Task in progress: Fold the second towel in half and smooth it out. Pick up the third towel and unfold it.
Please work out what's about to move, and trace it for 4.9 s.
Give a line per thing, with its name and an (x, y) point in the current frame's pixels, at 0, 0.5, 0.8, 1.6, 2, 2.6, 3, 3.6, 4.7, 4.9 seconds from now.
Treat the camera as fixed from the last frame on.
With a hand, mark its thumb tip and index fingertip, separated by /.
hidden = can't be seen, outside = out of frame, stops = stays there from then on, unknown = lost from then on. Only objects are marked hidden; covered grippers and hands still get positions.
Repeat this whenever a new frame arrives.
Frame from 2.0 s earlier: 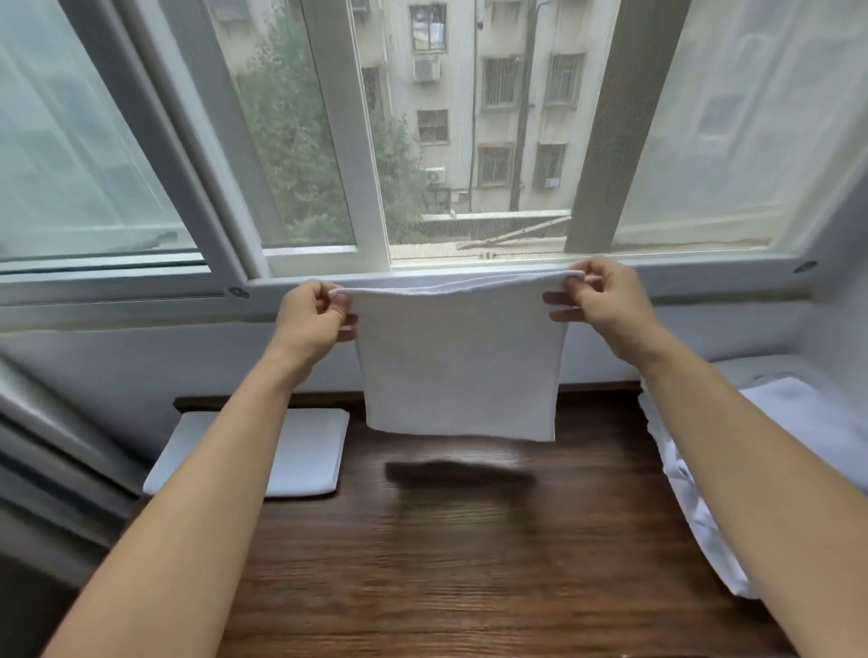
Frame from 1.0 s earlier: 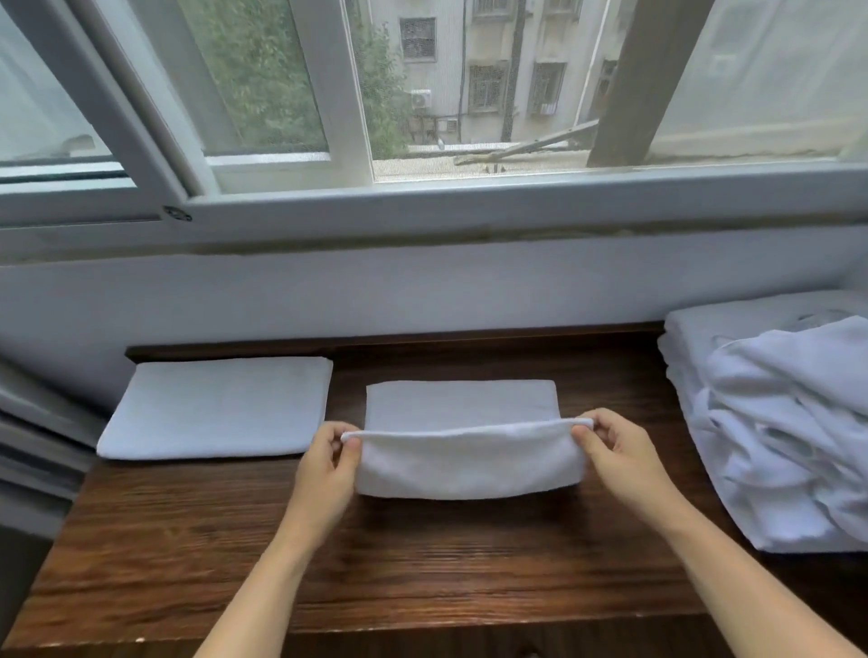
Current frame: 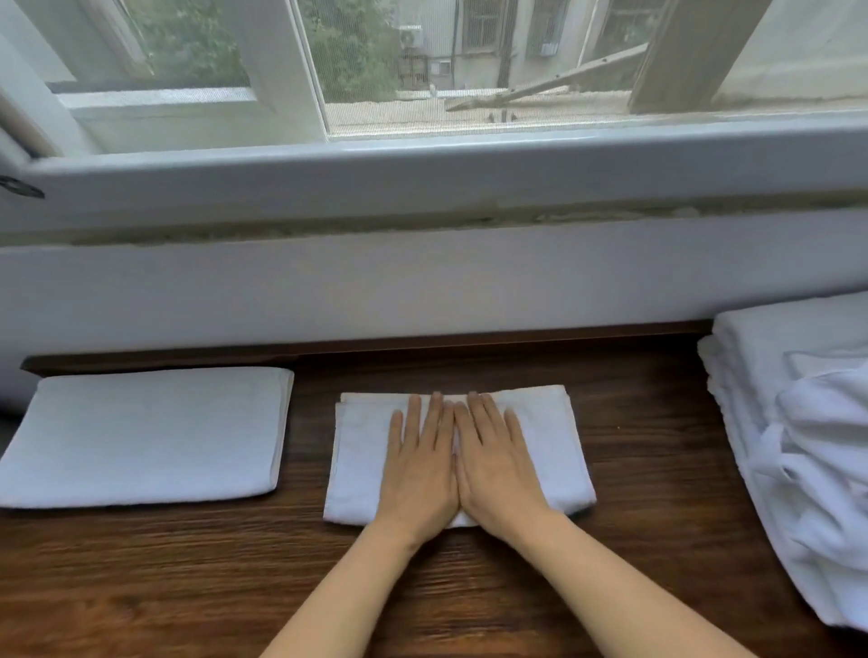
white hand towel: (458, 454) (461, 458) (457, 455) (465, 450) (359, 421) (201, 429) (202, 430) (201, 432) (241, 406) (241, 406)
white hand towel: (825, 448) (825, 448) (825, 448) (825, 448) (825, 448) (825, 448) (825, 448) (825, 448) (825, 448) (803, 424)
left hand: (462, 453)/(450, 403) (410, 442)/(366, 394) (449, 452)/(428, 399) (365, 418)/(347, 415) (180, 378)/(171, 394) (37, 385)/(40, 389) (53, 395)/(21, 392) (125, 426)/(97, 371) (815, 356)/(794, 398) outside
right hand: (455, 449)/(459, 407) (518, 433)/(538, 384) (477, 450)/(483, 399) (538, 410)/(560, 406) (422, 355)/(428, 376) (250, 374)/(259, 386) (257, 385)/(278, 379) (185, 426)/(218, 370) (805, 384)/(795, 383) outside

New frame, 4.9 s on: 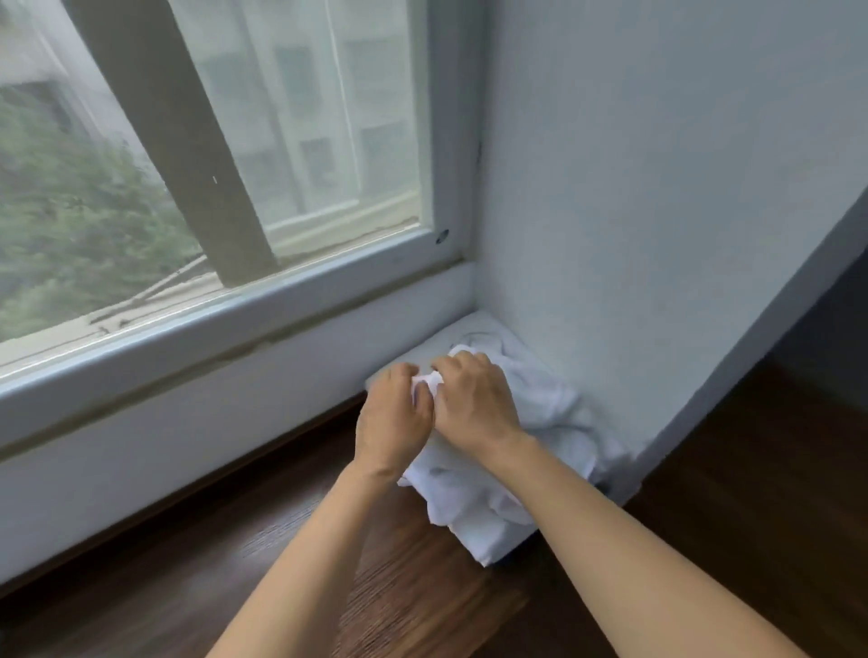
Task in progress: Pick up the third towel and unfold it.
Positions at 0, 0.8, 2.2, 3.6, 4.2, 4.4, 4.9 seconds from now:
left hand: (424, 383)/(420, 375) (477, 315)/(473, 320) unknown
right hand: (438, 386)/(442, 383) (516, 324)/(532, 333) outside outside unknown

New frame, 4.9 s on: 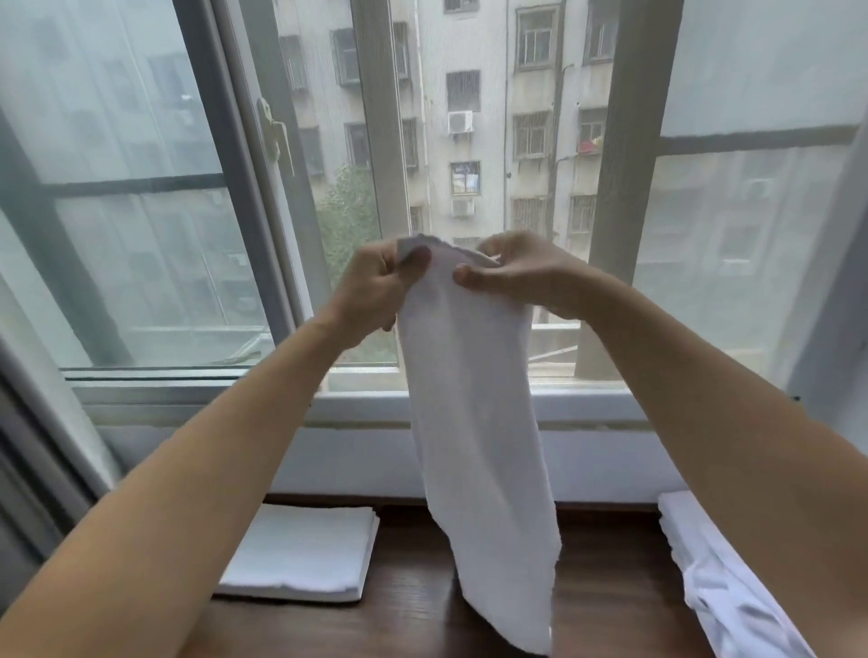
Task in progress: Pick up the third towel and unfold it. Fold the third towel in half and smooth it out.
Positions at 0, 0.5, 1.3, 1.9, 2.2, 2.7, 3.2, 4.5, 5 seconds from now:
white hand towel: (481, 434) (427, 440) (464, 384) (473, 627) (477, 655) (479, 657) (475, 648) (477, 636) (475, 638)
left hand: (424, 251)/(423, 277) (367, 278)/(381, 290) (340, 278)/(359, 287) (380, 512)/(386, 533) (400, 555)/(409, 568) (410, 581)/(401, 598) (405, 561)/(395, 576) (403, 554)/(403, 558) (395, 568)/(393, 555)
right hand: (452, 278)/(476, 290) (522, 338)/(523, 347) (576, 255)/(573, 280) (564, 488)/(560, 506) (572, 560)/(575, 577) (549, 580)/(561, 596) (539, 562)/(539, 580) (540, 554)/(536, 568) (545, 562)/(550, 548)

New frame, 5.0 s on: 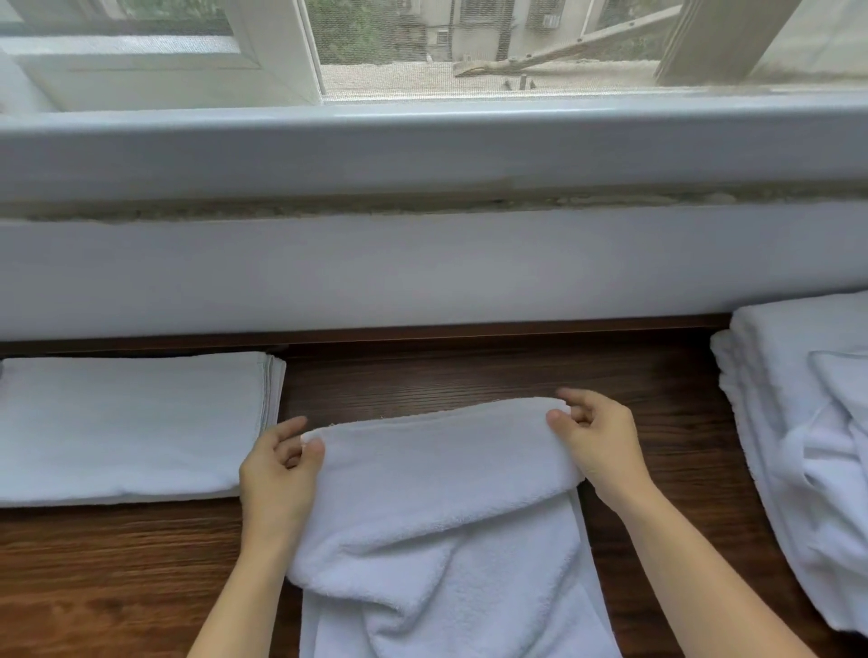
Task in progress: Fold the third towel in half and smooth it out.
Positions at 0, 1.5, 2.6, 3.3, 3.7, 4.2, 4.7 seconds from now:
white hand towel: (448, 529) (679, 225) (661, 333) hidden (663, 612) (602, 433) (575, 404)

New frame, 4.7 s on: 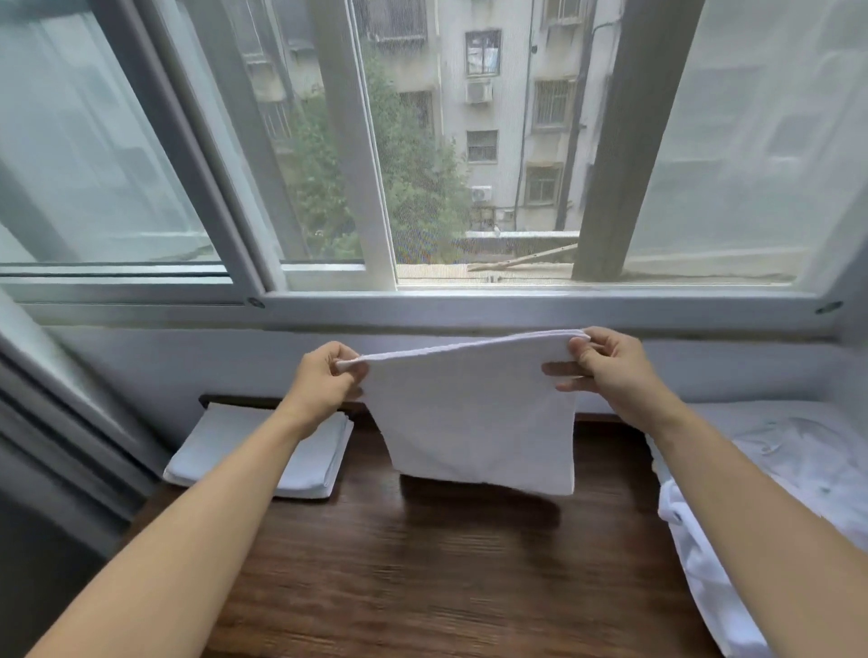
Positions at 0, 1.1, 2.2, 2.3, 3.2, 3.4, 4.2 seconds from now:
white hand towel: (477, 411) (449, 496) (453, 473) (454, 478) (454, 485) (459, 487) (462, 495)
left hand: (367, 363)/(357, 371) (378, 462)/(381, 465) (446, 478)/(450, 453) (458, 494)/(457, 458) (462, 494)/(461, 460) (431, 486)/(417, 449) (407, 481)/(390, 476)
right hand: (571, 341)/(557, 343) (552, 481)/(546, 488) (482, 476)/(490, 455) (451, 494)/(460, 465) (462, 496)/(469, 461) (514, 493)/(530, 458) (522, 485)/(540, 492)

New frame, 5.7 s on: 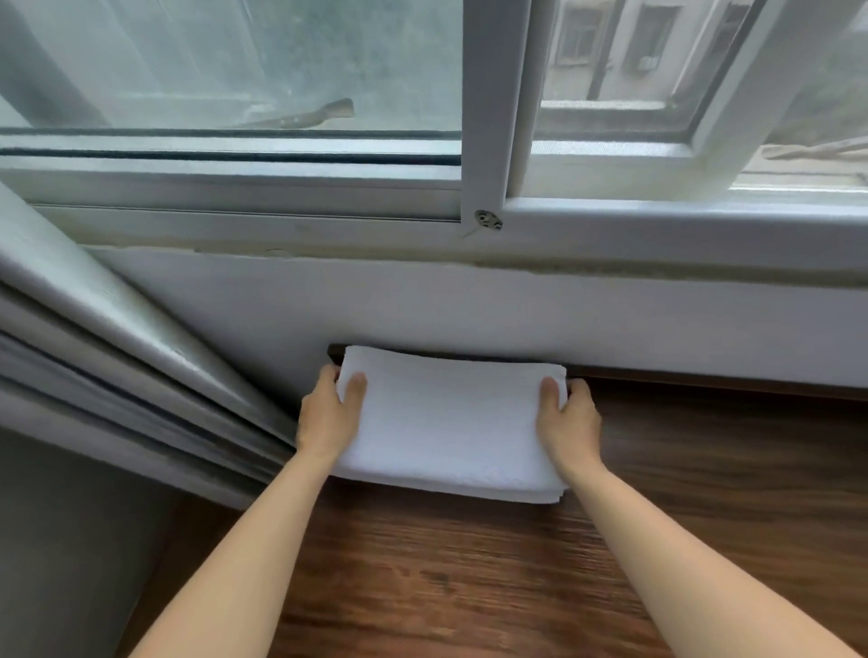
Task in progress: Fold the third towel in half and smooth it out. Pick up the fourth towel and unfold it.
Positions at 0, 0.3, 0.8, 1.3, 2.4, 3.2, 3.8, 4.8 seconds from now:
white hand towel: (452, 421) (448, 419) (441, 416) (452, 422) (838, 486) hidden hidden hidden
left hand: (358, 373)/(349, 386) (358, 378)/(343, 390) (447, 414)/(439, 370) (442, 414)/(395, 359) outside outside unknown
right hand: (552, 378)/(550, 390) (547, 383)/(554, 392) (456, 424)/(457, 378) (492, 417)/(514, 371) outside outside unknown

